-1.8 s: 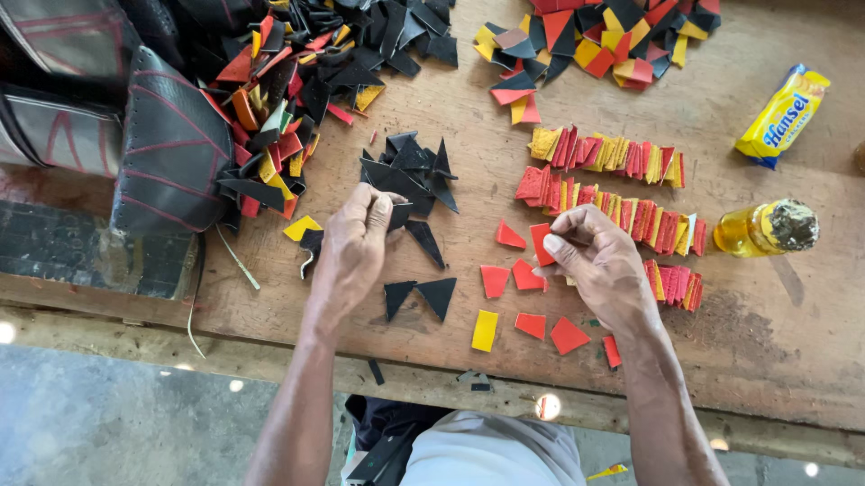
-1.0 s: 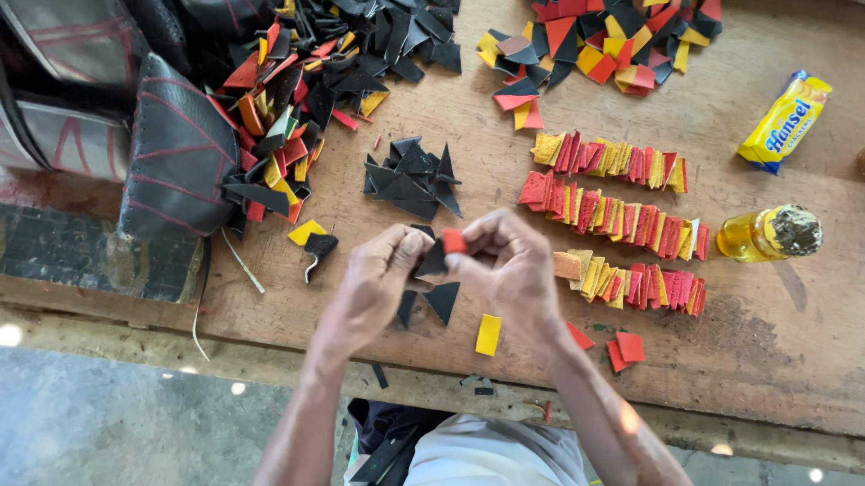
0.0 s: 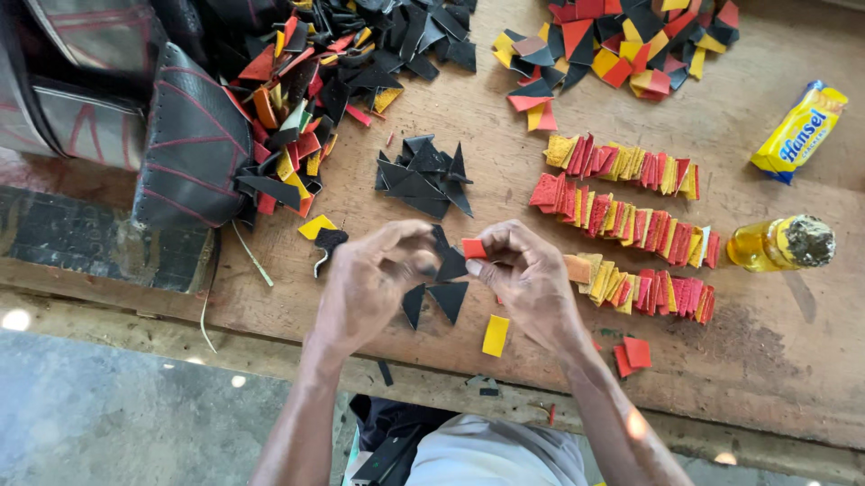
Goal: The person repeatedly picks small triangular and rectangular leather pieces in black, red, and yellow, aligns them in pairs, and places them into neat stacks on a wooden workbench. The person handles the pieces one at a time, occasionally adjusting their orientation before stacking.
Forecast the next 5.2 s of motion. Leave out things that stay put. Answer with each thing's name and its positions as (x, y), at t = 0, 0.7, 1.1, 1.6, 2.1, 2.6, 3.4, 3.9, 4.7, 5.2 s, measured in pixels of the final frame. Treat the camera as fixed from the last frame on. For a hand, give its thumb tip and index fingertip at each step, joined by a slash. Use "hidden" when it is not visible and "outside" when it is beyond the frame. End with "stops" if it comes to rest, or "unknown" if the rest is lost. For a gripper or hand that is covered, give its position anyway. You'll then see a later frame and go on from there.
red rectangular leather piece: (473, 248) (504, 247) (498, 244) (509, 247) (498, 255) (523, 254) (533, 255) (495, 232) (486, 242) (486, 246)
long tapered black leather piece: hidden hidden hidden hidden hidden hidden (417, 207) (441, 227) stops
left hand: (426, 269)/(429, 231) (426, 211)/(424, 179) (461, 202)/(463, 189) (451, 190)/(447, 180) (476, 252)/(460, 246) (457, 233)/(454, 227) (389, 200)/(388, 183) (438, 208)/(422, 193) (414, 200)/(408, 177) (434, 259)/(436, 244)
right hand: (468, 267)/(476, 247) (512, 252)/(511, 233) (503, 241)/(505, 235) (515, 239)/(514, 235) (504, 266)/(505, 241) (531, 263)/(533, 241) (538, 264)/(539, 246) (482, 242)/(490, 223) (475, 255)/(486, 239) (492, 254)/(489, 217)

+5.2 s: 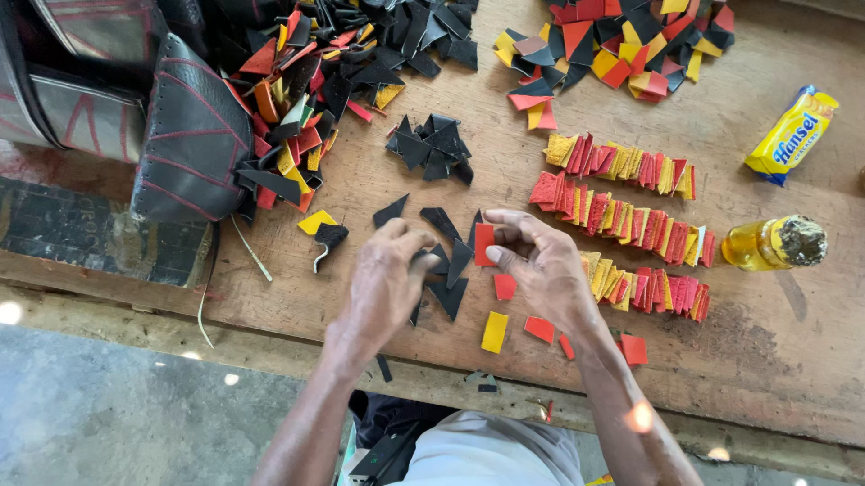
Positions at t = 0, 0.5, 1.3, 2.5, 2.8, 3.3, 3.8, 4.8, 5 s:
red rectangular leather piece: (484, 244) (494, 255) (500, 268) (524, 270) (491, 263) (493, 259) (490, 258) (492, 266) (492, 268)
slim black leather triangle: hidden hidden (419, 229) (460, 253) (468, 255) (469, 254) (469, 252) (472, 260) (472, 261)
left hand: (432, 257)/(434, 242) (453, 272)/(450, 251) (406, 231)/(407, 214) (465, 271)/(449, 232) (470, 277)/(465, 244) (473, 272)/(464, 242) (472, 270)/(463, 240) (472, 279)/(458, 231) (473, 282)/(459, 234)
right hand: (490, 252)/(487, 215) (504, 271)/(506, 237) (510, 275)/(508, 253) (511, 274)/(506, 249) (498, 275)/(503, 242) (499, 270)/(504, 239) (493, 270)/(502, 238) (491, 281)/(494, 247) (491, 282)/(498, 248)

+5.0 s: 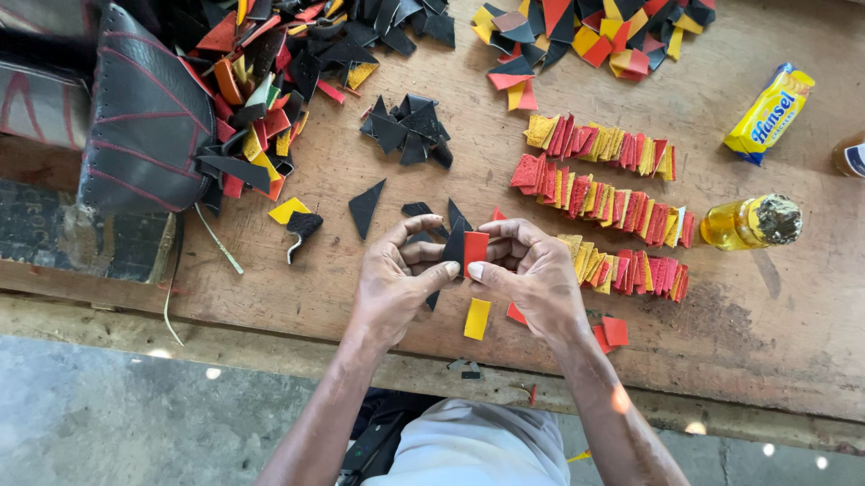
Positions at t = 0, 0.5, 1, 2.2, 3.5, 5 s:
red rectangular leather piece: (474, 254) (474, 265) (477, 266) (491, 279) (487, 266) (534, 50)
slim black leather triangle: (454, 247) (455, 254) (458, 253) (471, 279) (468, 269) hidden
left hand: (456, 268)/(440, 220) (457, 270)/(452, 235) (459, 269)/(455, 239) (472, 261)/(465, 226) (471, 265)/(477, 256) (395, 260)/(393, 231)
right hand: (474, 268)/(480, 234) (478, 271)/(477, 248) (477, 270)/(477, 252) (490, 264)/(490, 251) (478, 288)/(471, 273) (551, 251)/(541, 233)

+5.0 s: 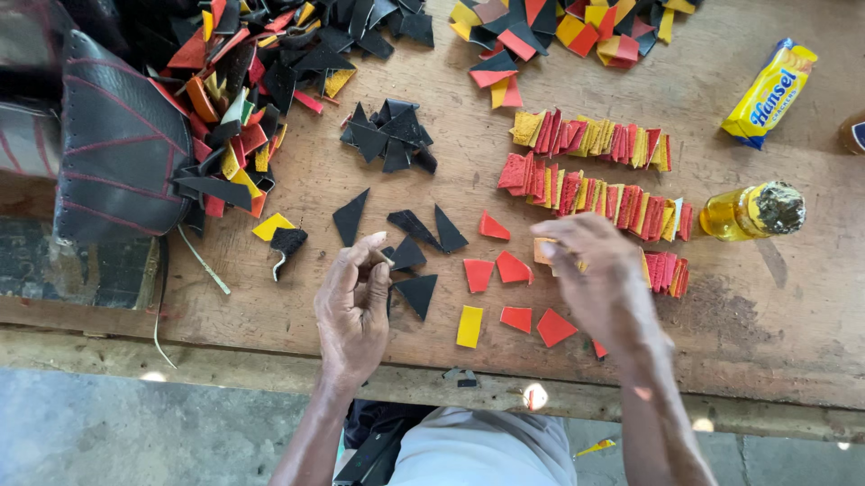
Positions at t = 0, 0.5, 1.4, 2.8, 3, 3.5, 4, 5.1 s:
red trapezoid leather piece: (493, 228) (485, 229) (501, 245) (503, 250) (503, 250) (516, 245) stops
left hand: (388, 268)/(385, 239) (354, 266)/(349, 249) (348, 264)/(347, 251) (444, 249)/(426, 205) (452, 244)/(440, 212) (384, 236)/(387, 216) (423, 264)/(413, 232) (370, 167)/(367, 149)
right hand: (547, 250)/(536, 231) (490, 235)/(492, 211) (502, 267)/(500, 233) (499, 279)/(499, 240) (501, 277)/(500, 237) (511, 272)/(511, 232) stops

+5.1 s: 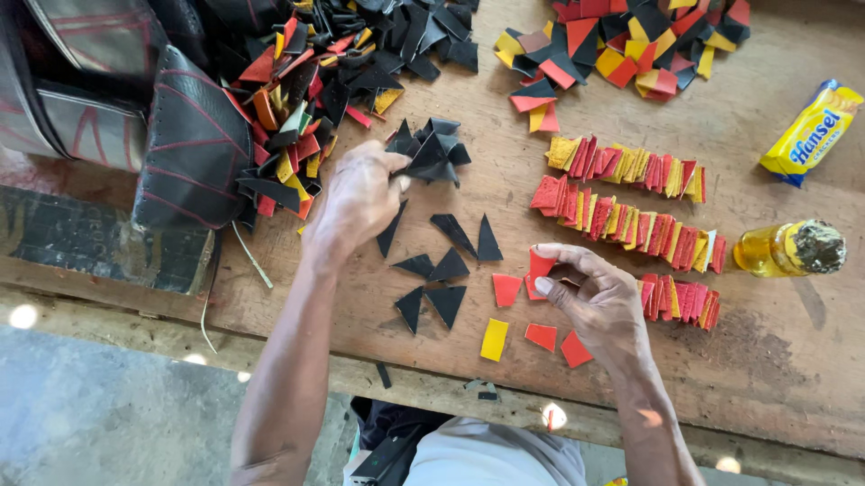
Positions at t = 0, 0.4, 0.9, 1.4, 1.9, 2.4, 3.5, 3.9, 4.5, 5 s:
red trapezoid leather piece: (541, 265) (535, 264) (538, 266) (531, 266) (529, 268) (520, 267) (564, 200) (518, 223) (543, 237) (541, 250)
broad black leather triangle: hidden hidden hidden hidden hidden hidden (518, 227) (484, 245) stops
left hand: (406, 180)/(404, 163) (465, 176)/(459, 178) (455, 230)/(455, 225) (416, 262)/(454, 249) (416, 230)/(419, 186) (421, 199)/(414, 186) (398, 226)/(402, 216) (429, 227)/(437, 217) (387, 224)/(391, 211) (431, 173)/(420, 148)
right hand: (538, 287)/(540, 253) (531, 286)/(533, 253) (536, 287)/(535, 257) (531, 284)/(528, 255) (529, 288)/(527, 258) (505, 278)/(511, 258) (531, 212)/(551, 188) (499, 234)/(510, 208) (527, 248)/(535, 222) (526, 262)/(533, 239)

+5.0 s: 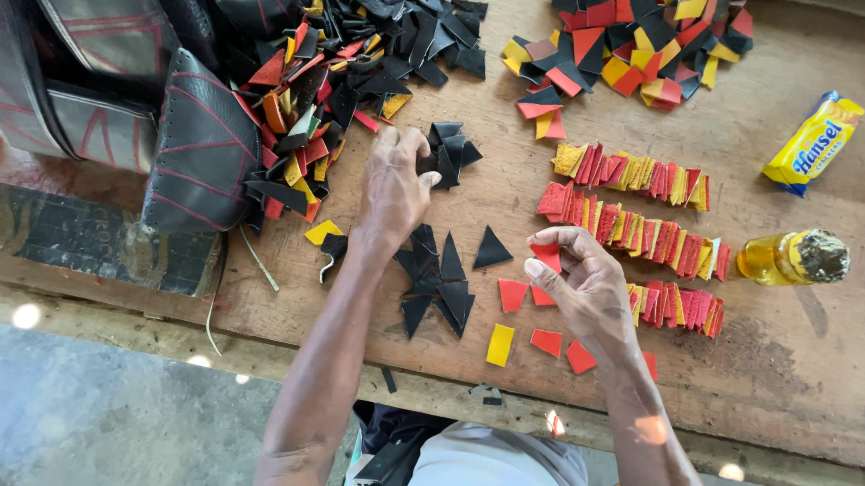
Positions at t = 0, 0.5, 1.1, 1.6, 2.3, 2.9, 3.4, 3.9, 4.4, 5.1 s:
red trapezoid leather piece: (545, 255) (545, 257) (548, 251) (500, 181) (498, 178) (522, 197) (543, 213) (563, 238) (551, 230) (548, 275)
small black leather scrap: hidden hidden hidden hidden (459, 167) (473, 187) (491, 214) (507, 241) (495, 240) (495, 240)
left hand: (435, 178)/(425, 153) (413, 183)/(422, 159) (446, 172)/(427, 141) (438, 174)/(454, 149) (446, 176)/(451, 159) (467, 171)/(475, 176) (461, 165)/(453, 152) (439, 168)/(444, 167) (462, 199)/(472, 196) (488, 309)/(502, 299)
right hand: (529, 267)/(536, 244) (528, 270)/(535, 246) (536, 253)/(529, 240) (466, 176)/(482, 153) (460, 182)/(467, 168) (486, 187)/(488, 181) (510, 211)/(516, 195) (520, 235)/(530, 221) (523, 222)/(518, 211) (540, 287)/(538, 255)

